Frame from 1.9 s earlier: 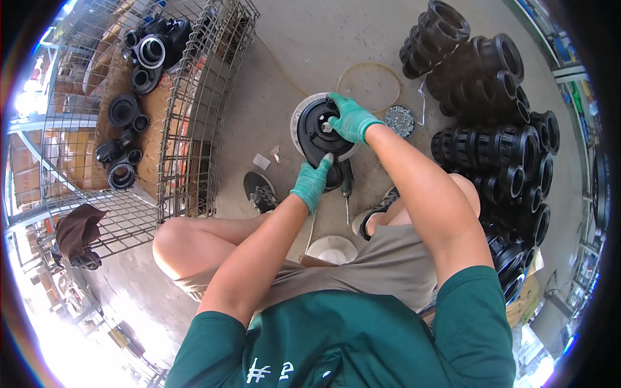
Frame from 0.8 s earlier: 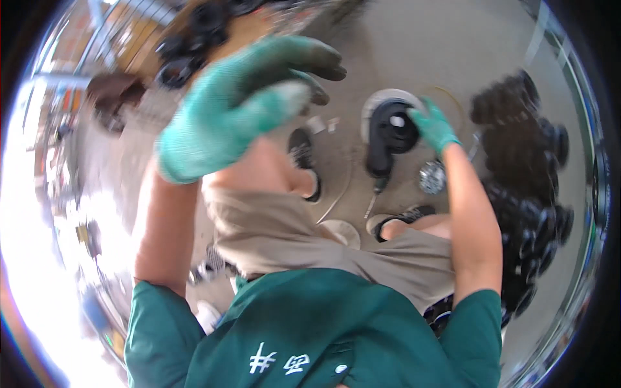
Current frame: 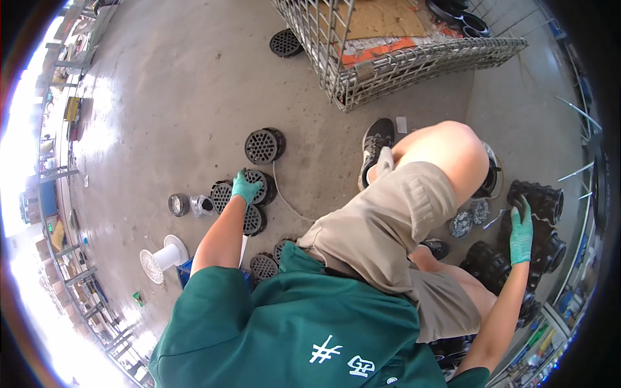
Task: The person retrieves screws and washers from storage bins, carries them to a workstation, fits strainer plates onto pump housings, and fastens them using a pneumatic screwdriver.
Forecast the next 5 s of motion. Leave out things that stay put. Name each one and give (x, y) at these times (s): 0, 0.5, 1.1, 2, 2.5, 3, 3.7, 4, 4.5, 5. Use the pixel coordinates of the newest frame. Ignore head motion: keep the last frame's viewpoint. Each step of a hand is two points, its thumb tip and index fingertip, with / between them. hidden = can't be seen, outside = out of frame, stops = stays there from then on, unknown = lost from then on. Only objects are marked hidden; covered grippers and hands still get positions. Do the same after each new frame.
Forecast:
round black perforated strainer plate: hidden hidden hidden (247, 217) (499, 158) (517, 183) (484, 173) stops
left hand: (260, 183)/(245, 168) (216, 215)/(212, 204) (274, 247)/(271, 234) (255, 233)/(251, 226) (481, 170)/(452, 105) (492, 191)/(501, 148) (449, 172)/(465, 148) (454, 177)/(472, 145) stops
right hand: (516, 208)/(521, 194) (531, 213)/(535, 200) (541, 208)/(544, 195) (516, 203)/(522, 185) (557, 224)/(555, 183) (515, 199)/(513, 185) (491, 186)/(490, 180) (487, 192)/(488, 187) (483, 190)/(486, 184) (482, 189)/(485, 182)

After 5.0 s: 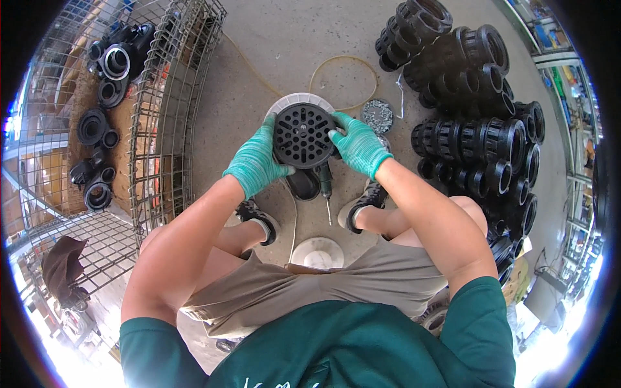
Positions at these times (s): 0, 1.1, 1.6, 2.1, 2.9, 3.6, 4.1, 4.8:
round dish of screws: (376, 116) (376, 116) (376, 116) (377, 116) (379, 116) (361, 121) stops
left hand: (294, 173)/(277, 115) (297, 172)/(278, 115) (299, 169)/(280, 114) (290, 154)/(276, 95) (273, 155)/(272, 102) (278, 159)/(280, 106) (294, 136)/(288, 106) (280, 122)/(296, 104)
right hand: (332, 132)/(331, 117) (332, 130)/(331, 114) (331, 130)/(330, 115) (358, 107)/(357, 95) (370, 130)/(372, 112) (355, 125)/(355, 119) (370, 105)/(369, 104) (372, 101)/(370, 97)

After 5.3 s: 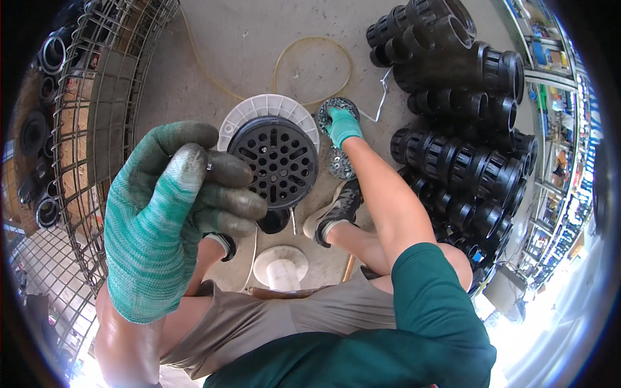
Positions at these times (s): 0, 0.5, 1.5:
small silver screw: (209, 166) (234, 163) hidden
left hand: (196, 145)/(213, 133) (217, 166)/(240, 136) (247, 193)/(255, 159)
right hand: (327, 123)/(329, 110) (343, 118)/(345, 111) (357, 148)/(358, 138)

